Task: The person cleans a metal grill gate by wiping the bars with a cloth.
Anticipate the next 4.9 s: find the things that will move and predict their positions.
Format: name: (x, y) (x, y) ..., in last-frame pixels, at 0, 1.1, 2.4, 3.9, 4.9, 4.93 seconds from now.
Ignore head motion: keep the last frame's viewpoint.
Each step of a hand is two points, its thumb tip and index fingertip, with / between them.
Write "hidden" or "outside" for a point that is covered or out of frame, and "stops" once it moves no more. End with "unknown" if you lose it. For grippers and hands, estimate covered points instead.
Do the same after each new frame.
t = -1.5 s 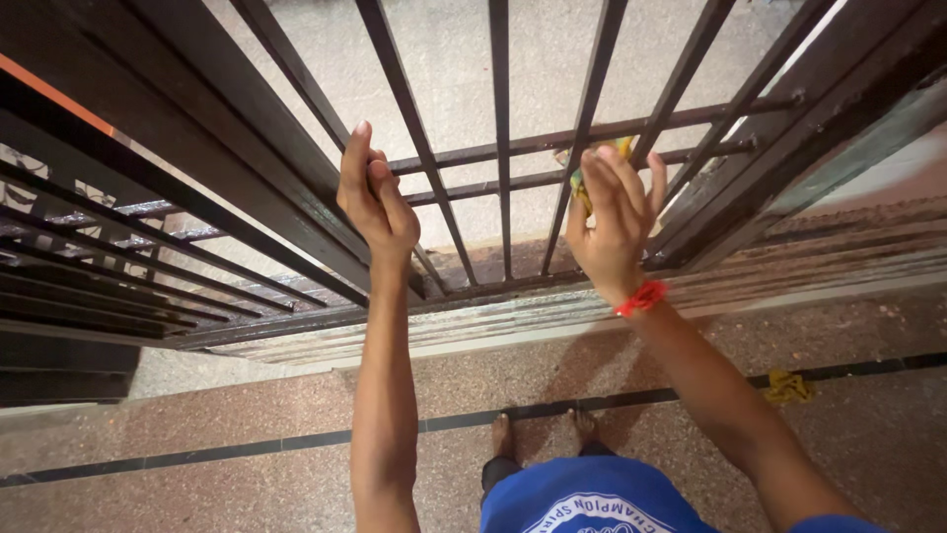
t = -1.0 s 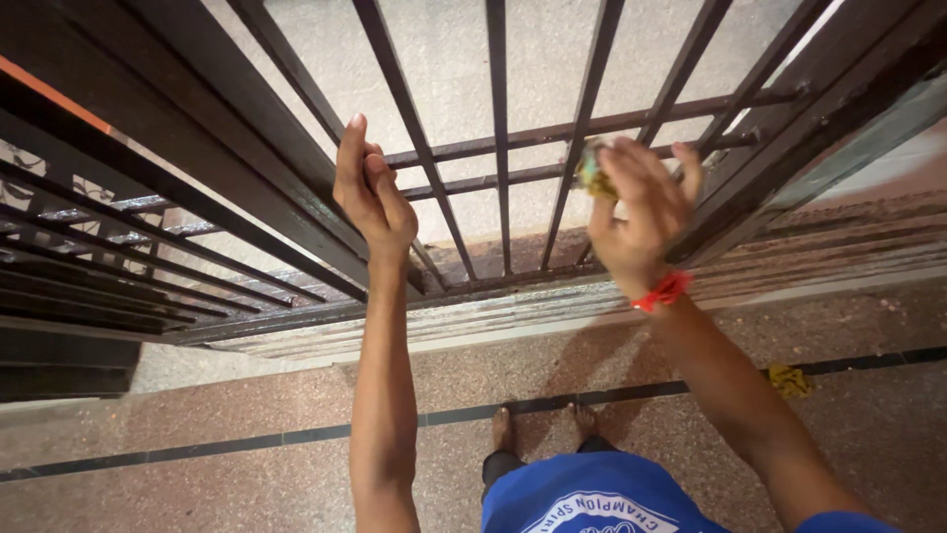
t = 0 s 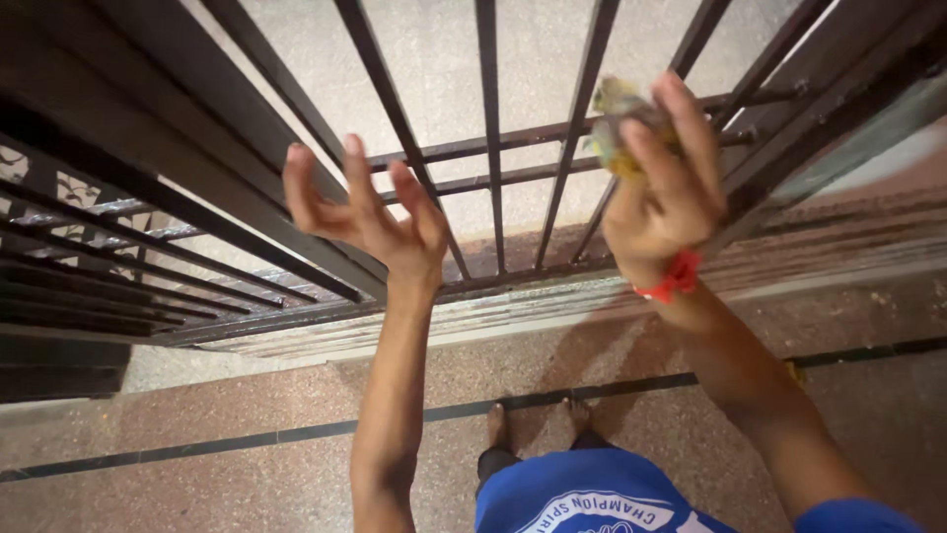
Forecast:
yellow and green patterned cloth: (624, 126) (571, 163) (550, 138) (577, 174) (587, 161) (588, 163)
left hand: (394, 161)/(360, 145) (433, 148)/(408, 124) (433, 146)/(403, 118) stops
right hand: (636, 141)/(634, 129) (569, 175)/(552, 159) (535, 151)/(508, 130) (571, 189)/(563, 170) (587, 172)/(579, 148) (588, 176)/(579, 153)

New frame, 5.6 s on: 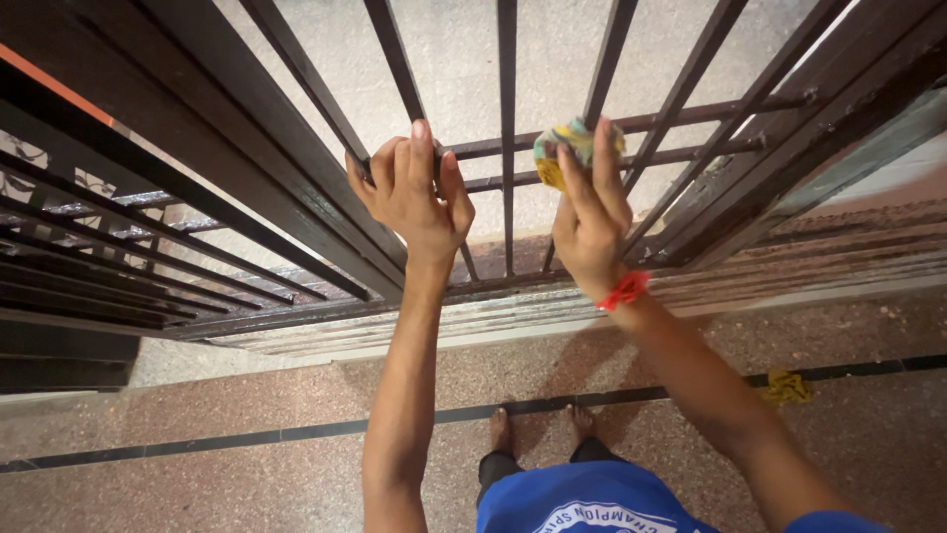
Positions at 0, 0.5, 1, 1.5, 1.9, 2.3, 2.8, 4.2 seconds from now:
yellow and green patterned cloth: (573, 150) (578, 170) (603, 155) (628, 145) (612, 149) (595, 133) (610, 163) (557, 199)
right hand: (567, 170)/(561, 149) (569, 189)/(575, 156) (597, 178)/(598, 156) (627, 163)/(628, 135) (618, 148)/(612, 131) (601, 123)/(584, 112) (608, 174)/(611, 154) (569, 219)/(571, 186)

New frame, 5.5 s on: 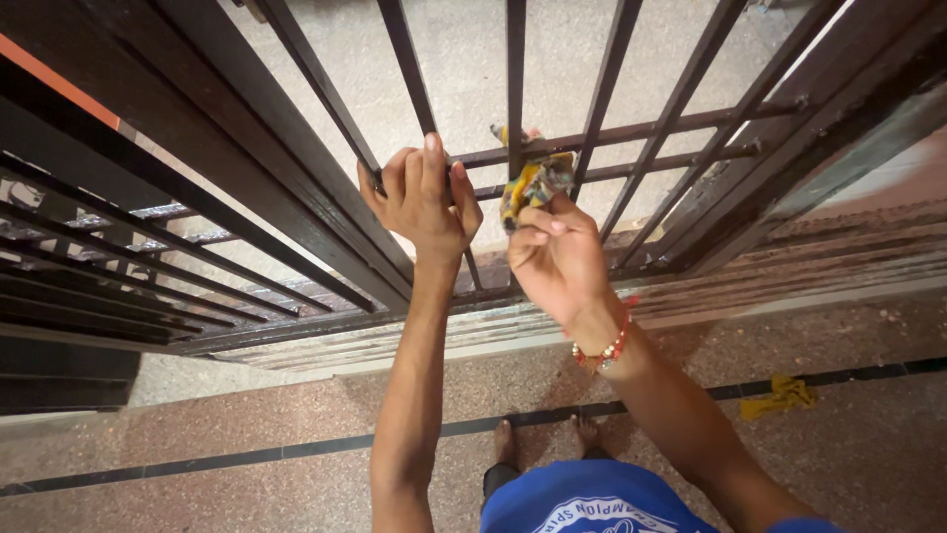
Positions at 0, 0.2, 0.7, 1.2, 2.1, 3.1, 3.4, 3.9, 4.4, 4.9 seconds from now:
yellow and green patterned cloth: (534, 182) (535, 195) (540, 200) (514, 139) (487, 164) (487, 164) (489, 188) (444, 169) (461, 194) (516, 202)
left hand: (453, 158)/(429, 132) (455, 159)/(435, 133) (456, 159)/(434, 131) (458, 158)/(435, 130) (449, 168)/(436, 134) (434, 180)/(446, 147) (424, 187)/(390, 160) (425, 186)/(397, 154) (422, 195)/(402, 161) (408, 198)/(391, 162)
right hand: (545, 194)/(539, 176) (557, 207)/(545, 192) (558, 226)/(547, 202) (532, 154)/(518, 111) (497, 197)/(466, 148) (492, 174)/(471, 132) (515, 186)/(489, 163) (453, 187)/(427, 158) (465, 219)/(441, 186) (505, 217)/(493, 198)

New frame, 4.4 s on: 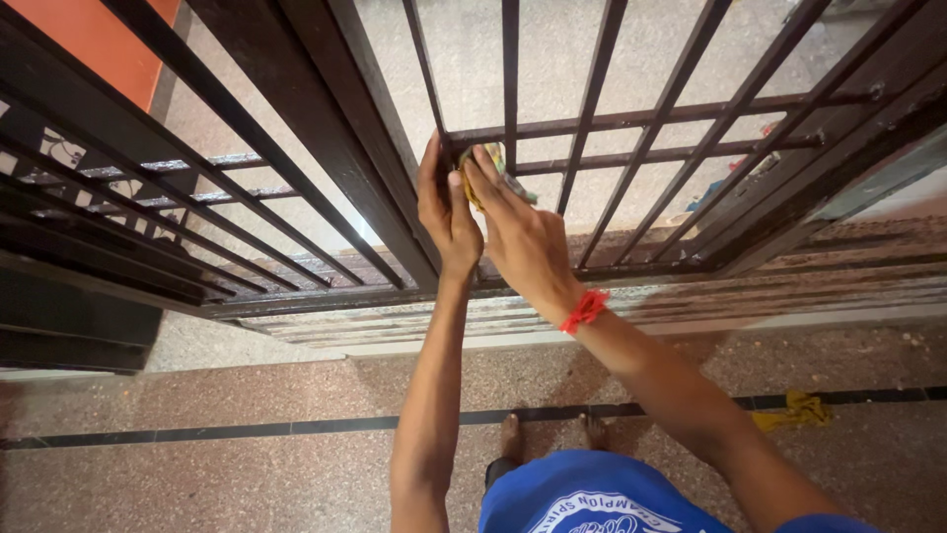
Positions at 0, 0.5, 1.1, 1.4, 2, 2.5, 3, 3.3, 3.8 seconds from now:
yellow and green patterned cloth: (490, 173) (545, 182) (539, 180) (526, 181) (585, 161) (583, 147) (583, 154) (563, 171) (558, 168)
left hand: (451, 172)/(433, 137) (438, 174)/(424, 136) (440, 170)/(425, 134) (438, 171)/(420, 134) (437, 170)/(419, 133) (436, 170)/(418, 134) (435, 170)/(417, 136) (430, 165)/(412, 130) (429, 166)/(408, 130)
right hand: (491, 200)/(470, 164) (532, 198)/(524, 176) (536, 191)/(528, 155) (521, 197)/(509, 157) (560, 179)/(569, 151) (580, 160)/(562, 144) (587, 164)/(578, 154) (569, 177)/(558, 175) (567, 167)/(564, 134)

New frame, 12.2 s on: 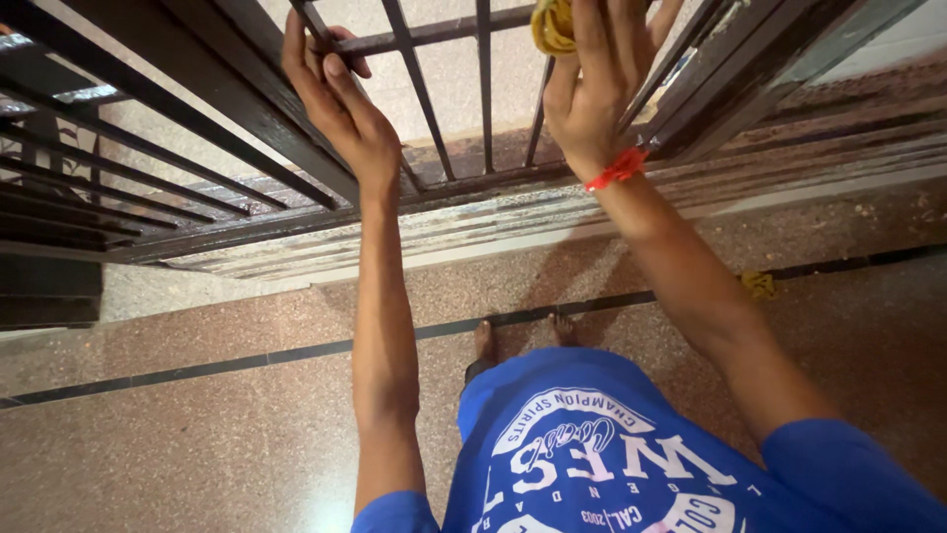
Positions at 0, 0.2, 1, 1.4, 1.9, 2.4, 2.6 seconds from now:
yellow and green patterned cloth: (555, 25) outside (505, 8) outside (486, 18) (544, 48) (518, 61)
left hand: (330, 60)/(299, 11) (332, 61)/(302, 11) (348, 62)/(319, 16) (353, 63)/(324, 16) (362, 63)/(336, 15) (398, 85)/(350, 44) (431, 100)/(402, 60)
right hand: (569, 17)/outside outside (521, 12)/outside outside (508, 36)/outside (557, 58)/(547, 25) (558, 62)/(536, 24)

